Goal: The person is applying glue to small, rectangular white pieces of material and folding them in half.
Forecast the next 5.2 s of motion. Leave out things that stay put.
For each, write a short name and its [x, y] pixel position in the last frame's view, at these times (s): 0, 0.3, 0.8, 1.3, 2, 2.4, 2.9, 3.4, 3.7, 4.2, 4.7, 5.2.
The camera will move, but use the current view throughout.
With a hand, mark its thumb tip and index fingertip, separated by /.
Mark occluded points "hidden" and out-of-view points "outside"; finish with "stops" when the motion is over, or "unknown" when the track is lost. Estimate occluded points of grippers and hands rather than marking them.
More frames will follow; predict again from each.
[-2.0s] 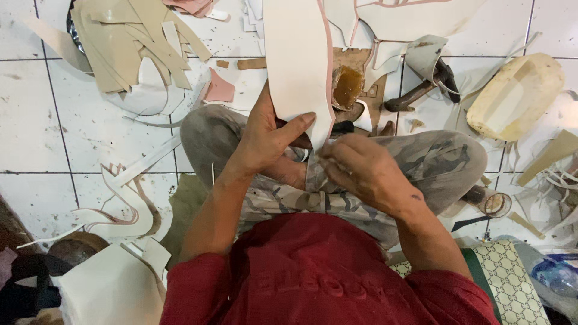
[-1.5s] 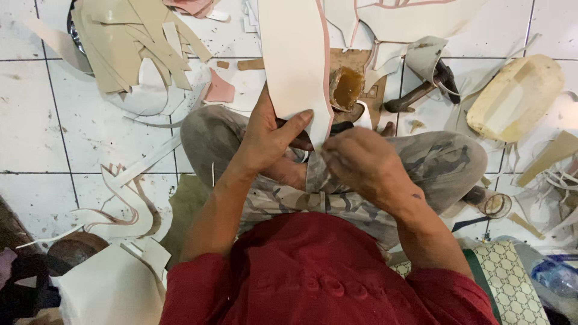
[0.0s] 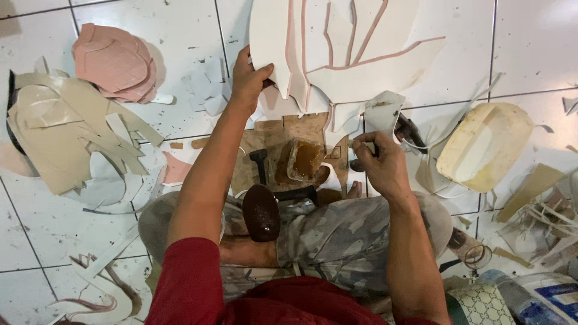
white leather panel with pink edge: [270, 36] [273, 40] [279, 56] stops
white leather panel with pink edge: [375, 75] [375, 75] [375, 75] [391, 68] [283, 232] outside [195, 311] [229, 307] [227, 306] [229, 309] [231, 283] [230, 242]
small glue applicator: [353, 144] [351, 145] [352, 149] [347, 147] [352, 152] [320, 164] [297, 203] [256, 273] [255, 282] [258, 260] [257, 280] [320, 159]
left hand: [270, 66]/[258, 46] [271, 75]/[256, 57] [317, 85]/[325, 52] [326, 70]/[331, 63] [143, 213]/[74, 221] outside/[17, 299] [186, 275]/[182, 247] [239, 281]/[243, 245] [238, 278]/[244, 244] [243, 286]/[251, 253] [234, 253]/[237, 223] [239, 279]/[239, 259]
right hand: [358, 144]/[357, 145] [357, 146]/[355, 148] [352, 149]/[350, 151] [354, 153]/[347, 148] [352, 153]/[357, 156] [318, 165]/[325, 165] [311, 170]/[317, 166] [261, 271]/[253, 269] [262, 273]/[254, 274] [266, 257]/[258, 257] [269, 275]/[262, 276] [320, 164]/[322, 158]

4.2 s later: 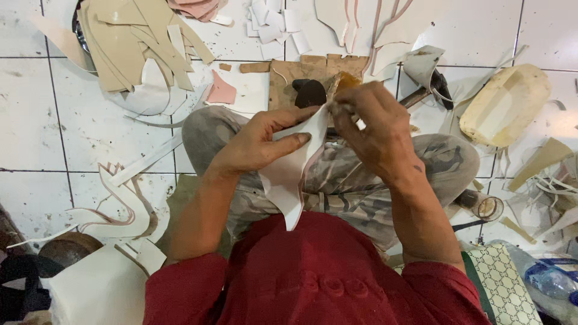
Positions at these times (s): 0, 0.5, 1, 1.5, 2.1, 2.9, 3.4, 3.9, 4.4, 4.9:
white leather panel with pink edge: [289, 164] [285, 156] [272, 149] [264, 110] [314, 70] [317, 62] [315, 62] outside outside outside
small glue applicator: [331, 107] [311, 152] [358, 98] [353, 105] [347, 128] [341, 105] [334, 114] [405, 73] [395, 60] [390, 68]
left hand: [309, 137]/[321, 109] [296, 123]/[302, 97] [276, 183]/[276, 169] [260, 152]/[258, 140] [311, 116]/[310, 96] [325, 114]/[317, 93] [322, 108]/[316, 88] [297, 9]/outside outside [320, 24]/[309, 12]
right hand: [337, 107]/[334, 100] [323, 150]/[318, 147] [358, 102]/[360, 97] [351, 109]/[358, 110] [351, 130]/[352, 119] [343, 109]/[341, 104] [339, 117]/[336, 110] [405, 76]/[406, 73] [400, 61]/[397, 63] [396, 69]/[392, 68]

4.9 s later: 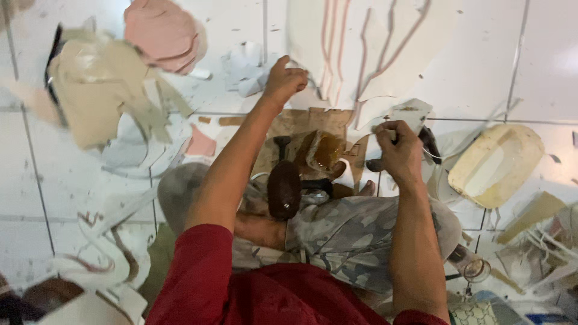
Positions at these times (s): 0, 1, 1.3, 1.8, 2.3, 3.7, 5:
narrow curved white and beige strip: hidden [143, 98] [143, 98] [143, 98] [122, 133] [264, 191] [303, 221]
small glue applicator: [377, 130] [385, 132] [386, 130] [382, 131] [380, 133] [377, 140] [369, 143]
left hand: [307, 76]/[297, 62] [141, 147]/[140, 145] [160, 115]/[148, 116] [163, 120]/[150, 120] [144, 143]/[143, 127] [276, 226]/[282, 186] [306, 243]/[300, 224]
right hand: [383, 132]/[379, 130] [388, 135]/[390, 133] [387, 131]/[390, 132] [383, 132]/[385, 132] [380, 133]/[385, 134] [376, 139]/[378, 136] [372, 145]/[368, 142]

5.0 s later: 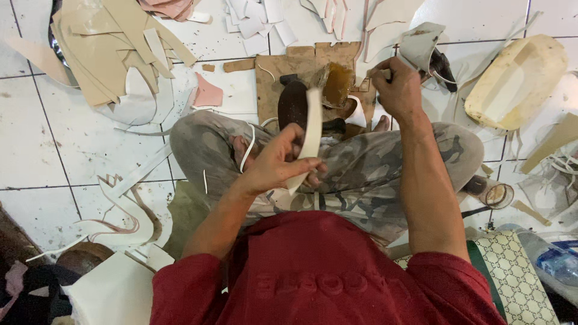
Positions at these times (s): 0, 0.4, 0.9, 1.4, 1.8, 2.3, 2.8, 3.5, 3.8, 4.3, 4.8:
narrow curved white and beige strip: [312, 140] [291, 122] [276, 111] [286, 103] [289, 104] [294, 100] [310, 102] [308, 102] [312, 100] [298, 115] [283, 118]
small glue applicator: [374, 73] [341, 81] [358, 70] [352, 75] [348, 79] [347, 103] [315, 125] [306, 145] [317, 110] [338, 85] [343, 92]
left hand: [317, 165]/[309, 150] [277, 151]/[262, 142] [267, 146]/[265, 129] [280, 141]/[278, 123] [283, 141]/[283, 122] [292, 131]/[291, 108] [302, 134]/[305, 101] [297, 137]/[301, 104] [299, 142]/[302, 108] [294, 145]/[295, 113] [278, 141]/[282, 118]
right hand: [376, 74]/[373, 73] [342, 84]/[345, 80] [349, 74]/[352, 69] [341, 85]/[344, 82] [343, 81]/[350, 81] [344, 103]/[347, 100] [319, 125]/[312, 118] [311, 144]/[307, 139] [322, 116]/[318, 108] [338, 87]/[340, 81] [341, 87]/[340, 80]

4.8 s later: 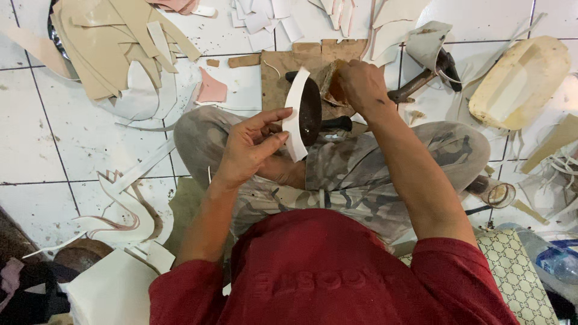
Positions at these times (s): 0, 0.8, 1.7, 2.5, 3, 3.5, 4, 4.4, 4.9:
narrow curved white and beige strip: [293, 113] [300, 108] [310, 116] [309, 129] [311, 136] [311, 142] [312, 147] [312, 132] [286, 110]
small glue applicator: [350, 89] [352, 97] [317, 128] [321, 115] [323, 113] [324, 116] [334, 100] [325, 117] [323, 172]
left hand: [286, 136]/[291, 113] [296, 131]/[296, 105] [304, 135]/[309, 92] [305, 150]/[311, 97] [305, 146]/[314, 102] [303, 154]/[314, 102] [306, 163]/[319, 106] [304, 151]/[311, 94] [285, 129]/[277, 71]
right hand: [347, 84]/[346, 76] [355, 100]/[360, 100] [319, 124]/[319, 115] [328, 113]/[326, 106] [330, 112]/[327, 109] [326, 120]/[326, 116] [339, 99]/[341, 96] [328, 118]/[328, 112] [326, 170]/[323, 164]

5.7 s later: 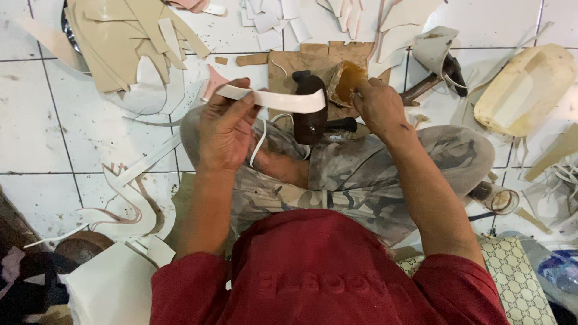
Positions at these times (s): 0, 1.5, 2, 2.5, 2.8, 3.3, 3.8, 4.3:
narrow curved white and beige strip: [278, 101] [316, 96] [324, 95] [326, 91] [330, 94] [331, 95] [316, 113] [328, 120]
small glue applicator: [354, 91] [371, 112] [328, 133] [321, 143] [333, 123] [336, 126] [366, 86] [356, 92]
left hand: [251, 97]/[244, 82] [310, 129]/[309, 102] [318, 134]/[322, 108] [315, 134]/[321, 99] [317, 136]/[324, 100] [317, 142]/[324, 107] [302, 140]/[302, 124] [315, 150]/[324, 123]
right hand: [355, 96]/[359, 92] [381, 113]/[382, 107] [333, 136]/[332, 129] [326, 145]/[325, 142] [338, 129]/[337, 125] [339, 127]/[338, 123] [364, 86]/[365, 83] [355, 96]/[360, 95]

